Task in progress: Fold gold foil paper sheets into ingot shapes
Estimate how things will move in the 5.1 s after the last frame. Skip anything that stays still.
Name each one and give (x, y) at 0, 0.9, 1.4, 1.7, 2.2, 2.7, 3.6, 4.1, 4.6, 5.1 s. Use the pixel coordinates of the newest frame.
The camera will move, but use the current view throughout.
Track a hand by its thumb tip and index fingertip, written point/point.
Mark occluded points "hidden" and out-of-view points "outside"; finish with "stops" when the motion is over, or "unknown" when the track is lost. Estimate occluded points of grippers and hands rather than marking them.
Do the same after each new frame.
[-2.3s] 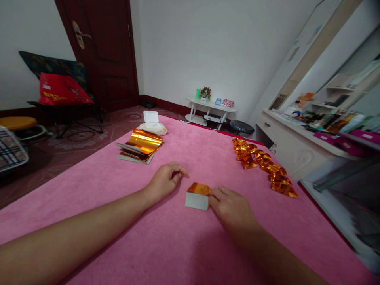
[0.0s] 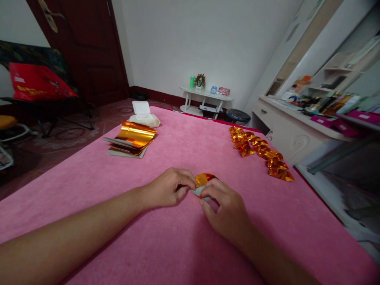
gold foil paper ingot: (202, 184) (203, 182) (204, 182) (204, 182) (208, 184) (209, 186) (210, 190) stops
left hand: (186, 189)/(201, 194) (184, 192)/(207, 194) (192, 195)/(205, 196) (198, 198)/(205, 197) (198, 198)/(205, 197) (198, 198)/(206, 197) (201, 195)/(206, 195) (204, 193)/(210, 196) (216, 200)/(215, 192) (194, 190)/(212, 193)
right hand: (206, 199)/(202, 200) (207, 190)/(211, 199) (208, 193)/(210, 198) (208, 193)/(210, 197) (209, 199)/(205, 200) (222, 192)/(219, 196) (222, 192)/(217, 190) (224, 193)/(218, 195) (225, 192)/(219, 193) (225, 204)/(221, 205)

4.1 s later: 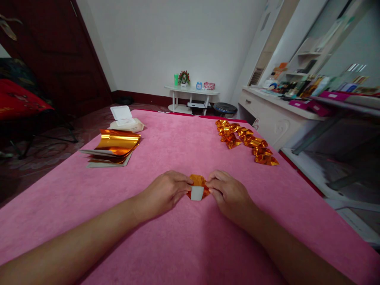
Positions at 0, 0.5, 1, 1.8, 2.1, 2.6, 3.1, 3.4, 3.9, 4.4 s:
left hand: (191, 191)/(198, 193) (203, 197)/(203, 188) (181, 190)/(198, 190) (188, 197)/(199, 194) (194, 201)/(204, 196) (197, 203)/(200, 194) (195, 202)/(204, 197) (195, 202)/(202, 196) (189, 188)/(191, 187) (187, 194)/(198, 195)
right hand: (212, 188)/(206, 191) (213, 187)/(207, 188) (213, 199)/(210, 200) (210, 193)/(208, 196) (212, 192)/(209, 197) (209, 190)/(205, 195) (205, 193)/(203, 191) (205, 190)/(204, 187) (205, 190)/(204, 190) (207, 194)/(205, 199)

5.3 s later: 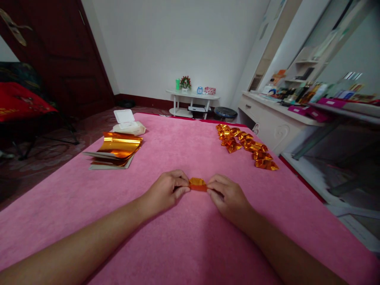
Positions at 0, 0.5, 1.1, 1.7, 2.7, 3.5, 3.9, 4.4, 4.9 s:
gold foil paper ingot: (198, 185) (198, 184) (198, 183) (202, 170) (192, 187) (190, 191) (191, 193) (192, 190) (193, 190)
left hand: (190, 189)/(192, 193) (190, 182)/(186, 188) (190, 185)/(187, 179) (199, 172)/(192, 177) (193, 191)/(192, 185) (191, 192)/(193, 188) (191, 194)/(194, 190) (196, 190)/(196, 186) (198, 189)/(196, 183)
right hand: (210, 189)/(207, 195) (208, 184)/(211, 191) (207, 187)/(207, 182) (208, 166)/(204, 169) (198, 183)/(197, 191) (195, 188)/(194, 192) (195, 188)/(193, 192) (196, 182)/(199, 189) (197, 180)/(199, 191)

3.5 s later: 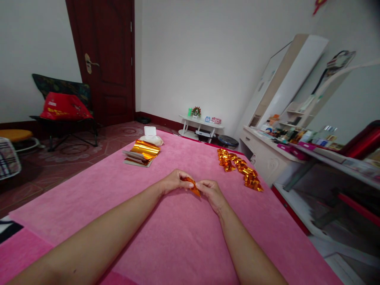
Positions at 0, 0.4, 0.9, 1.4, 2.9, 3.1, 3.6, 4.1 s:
gold foil paper ingot: (193, 187) (193, 188) (194, 187) (195, 187) (199, 177) (200, 176) (201, 176) (193, 181)
left hand: (194, 186)/(195, 186) (194, 188)/(195, 187) (197, 185)/(197, 186) (198, 185)/(197, 183) (197, 177)/(193, 178) (196, 175)/(195, 179) (186, 171)/(184, 178) (195, 173)/(193, 179)
right hand: (196, 184)/(195, 188) (196, 185)/(195, 189) (198, 181)/(199, 188) (199, 180)/(199, 188) (202, 177)/(201, 178) (205, 175)/(203, 177) (208, 175)/(206, 179) (200, 178)/(198, 181)

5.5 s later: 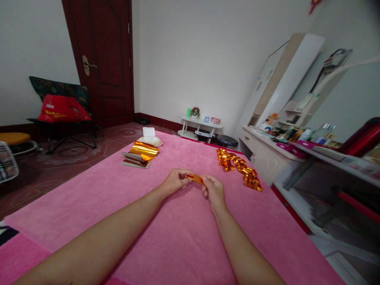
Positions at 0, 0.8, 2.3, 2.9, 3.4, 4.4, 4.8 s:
left hand: (193, 182)/(196, 176) (189, 180)/(194, 177) (193, 176)/(189, 181) stops
right hand: (204, 177)/(201, 178) (197, 179)/(196, 178) (206, 181)/(202, 185) (200, 178)/(203, 185) (202, 178)/(202, 185) stops

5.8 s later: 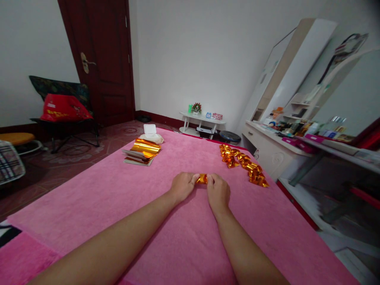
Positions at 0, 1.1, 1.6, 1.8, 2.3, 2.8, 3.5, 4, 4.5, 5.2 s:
gold foil paper ingot: (202, 179) (201, 178) (202, 179) (201, 178) (215, 170) (246, 171) (241, 171) stops
left hand: (198, 173)/(196, 182) (196, 171)/(193, 181) (198, 173)/(196, 182) (198, 173)/(196, 182) (196, 167)/(193, 180) (197, 171)/(193, 182) (178, 166)/(181, 166) (174, 174)/(177, 177) stops
right hand: (210, 176)/(208, 182) (208, 177)/(208, 182) (209, 177)/(207, 182) (209, 177)/(207, 182) (224, 172)/(222, 174) (248, 173)/(248, 169) (209, 175)/(206, 175) (216, 171)/(222, 168) (216, 167)/(221, 164) (249, 175)/(250, 172)

